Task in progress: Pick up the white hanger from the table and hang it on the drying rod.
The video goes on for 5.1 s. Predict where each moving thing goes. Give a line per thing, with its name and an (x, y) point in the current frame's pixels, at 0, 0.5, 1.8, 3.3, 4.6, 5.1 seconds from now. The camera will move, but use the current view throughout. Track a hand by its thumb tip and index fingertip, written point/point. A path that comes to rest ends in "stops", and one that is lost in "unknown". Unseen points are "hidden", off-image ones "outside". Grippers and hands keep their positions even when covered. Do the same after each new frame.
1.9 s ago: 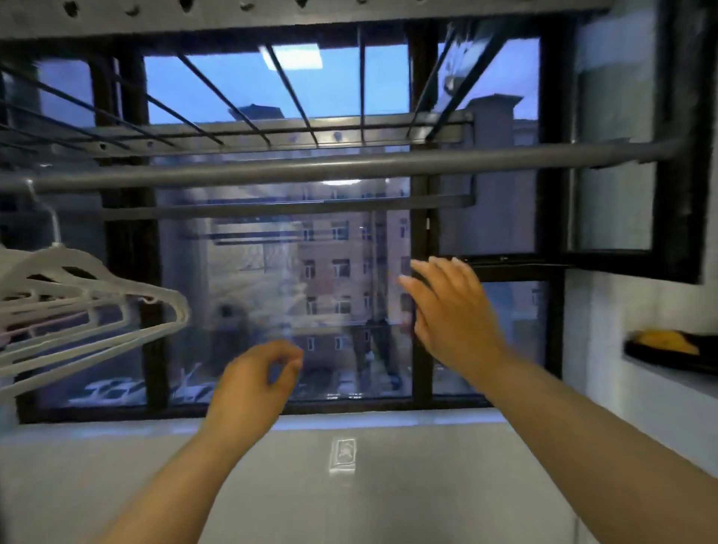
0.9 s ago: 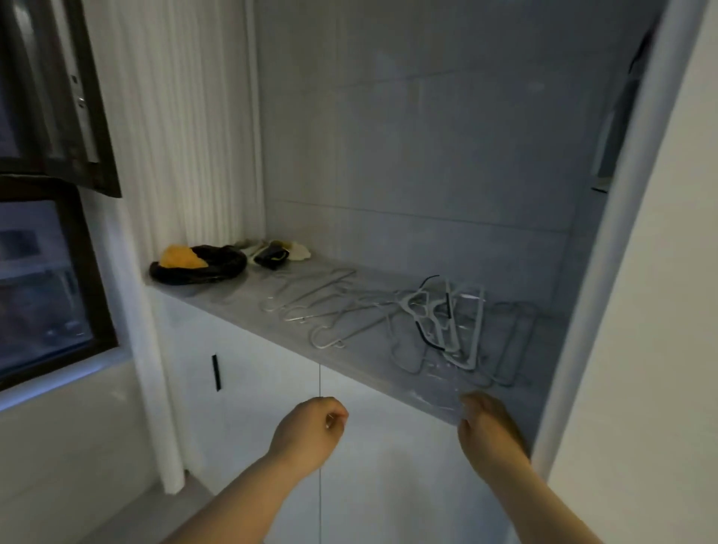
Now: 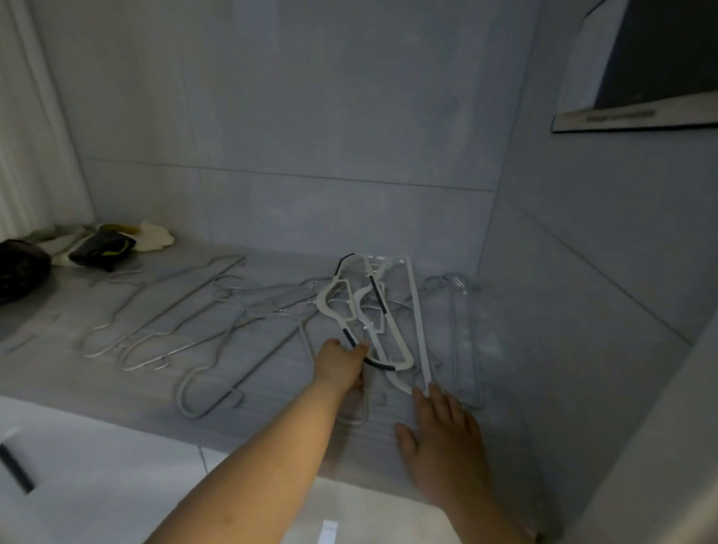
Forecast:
white hanger with black grips: (365, 314) (368, 315) outside hidden hidden hidden
left hand: (367, 342)/(342, 345) (367, 349)/(376, 349) unknown
right hand: (398, 410)/(410, 372) (395, 426)/(408, 397) (173, 463)/(181, 428) unknown

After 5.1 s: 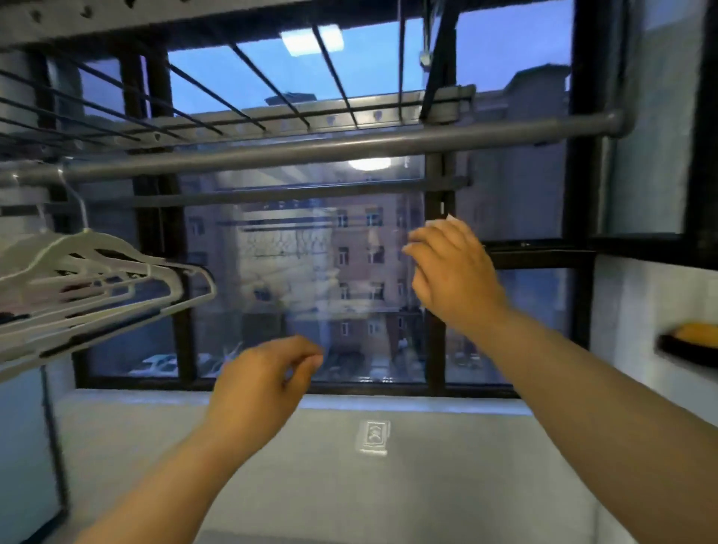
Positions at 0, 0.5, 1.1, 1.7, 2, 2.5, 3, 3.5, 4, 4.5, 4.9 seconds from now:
white plastic hanger: hidden hidden hidden hidden hidden hidden outside (711, 435) (258, 419) (142, 402) (98, 318)
left hand: (327, 359)/(333, 338) outside outside unknown
right hand: (422, 273)/(413, 264) outside unknown

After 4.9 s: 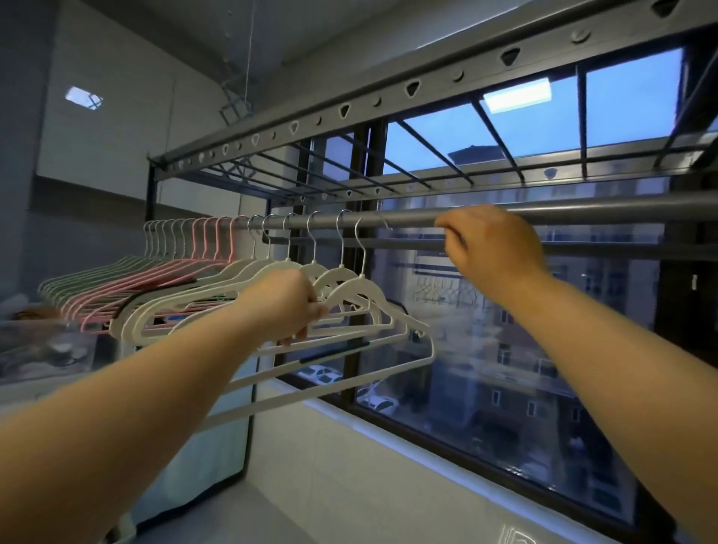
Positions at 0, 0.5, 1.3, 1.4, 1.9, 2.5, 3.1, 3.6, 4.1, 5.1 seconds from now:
white plastic hanger: (342, 342) (342, 313) (353, 329) (350, 329) (331, 322) stops
left hand: (329, 303)/(319, 319) (326, 276)/(314, 291) (350, 292)/(337, 300) (355, 287)/(342, 280) (478, 388)/(483, 382) unknown
right hand: (447, 231)/(441, 226) (463, 207)/(473, 200) (459, 216)/(465, 200) (464, 222)/(466, 194) (607, 339)/(589, 318) unknown

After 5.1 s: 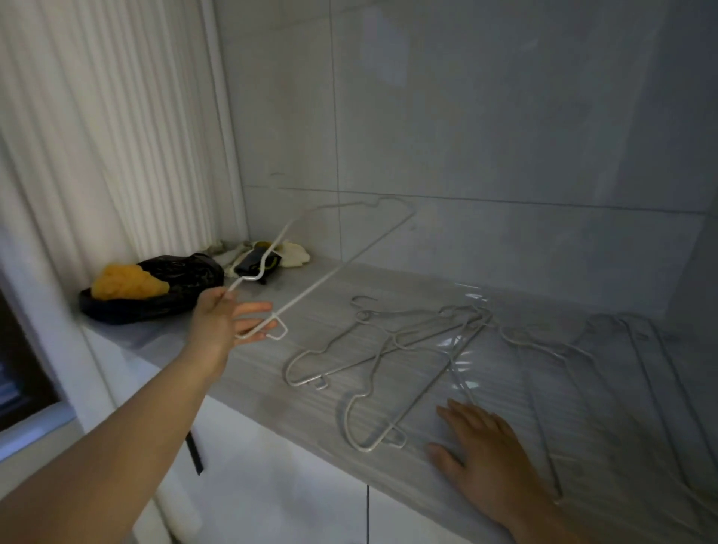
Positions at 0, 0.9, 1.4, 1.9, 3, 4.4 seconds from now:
thin white wire hanger: (314, 256) (187, 529) hidden hidden hidden hidden
right hand: (426, 452)/(431, 444) (276, 369)/(269, 362) unknown

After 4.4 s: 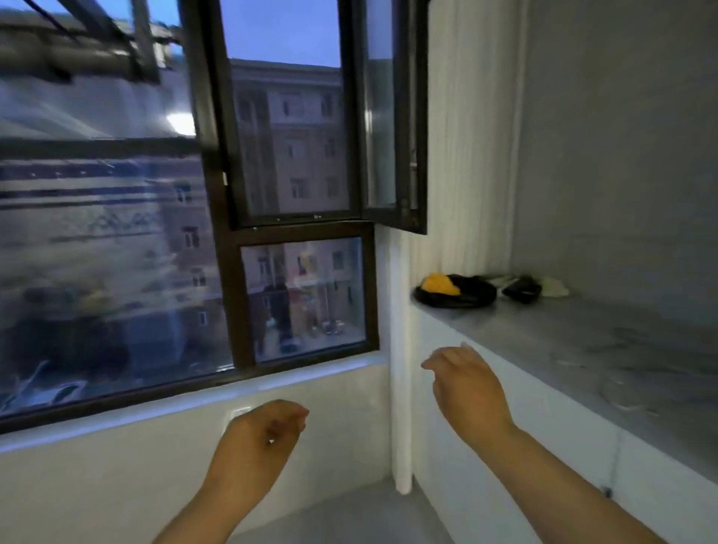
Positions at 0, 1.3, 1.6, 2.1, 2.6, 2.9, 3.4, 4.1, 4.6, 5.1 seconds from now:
thin white wire hanger: hidden (690, 394) (674, 377) (555, 329) (453, 329) (168, 410) hidden hidden hidden hidden
left hand: (297, 421)/(317, 422) (621, 385)/(613, 382) (609, 379)/(627, 378) (507, 340)/(518, 342) (372, 338)/(387, 340) outside unknown
right hand: (446, 392)/(428, 390) outside outside outside (606, 386)/(600, 364) (349, 350)/(341, 331) outside outside outside outside

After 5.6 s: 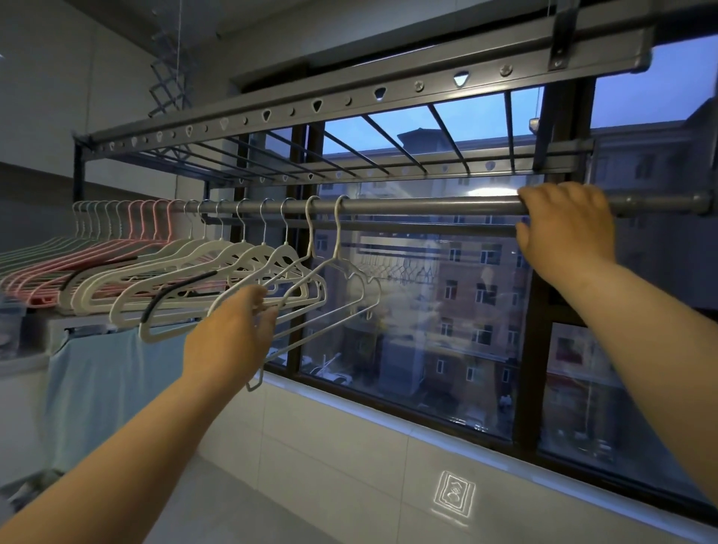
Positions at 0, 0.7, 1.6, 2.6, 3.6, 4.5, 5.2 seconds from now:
left hand: (275, 302)/(264, 284) outside unknown
right hand: (523, 219)/(526, 192) outside unknown

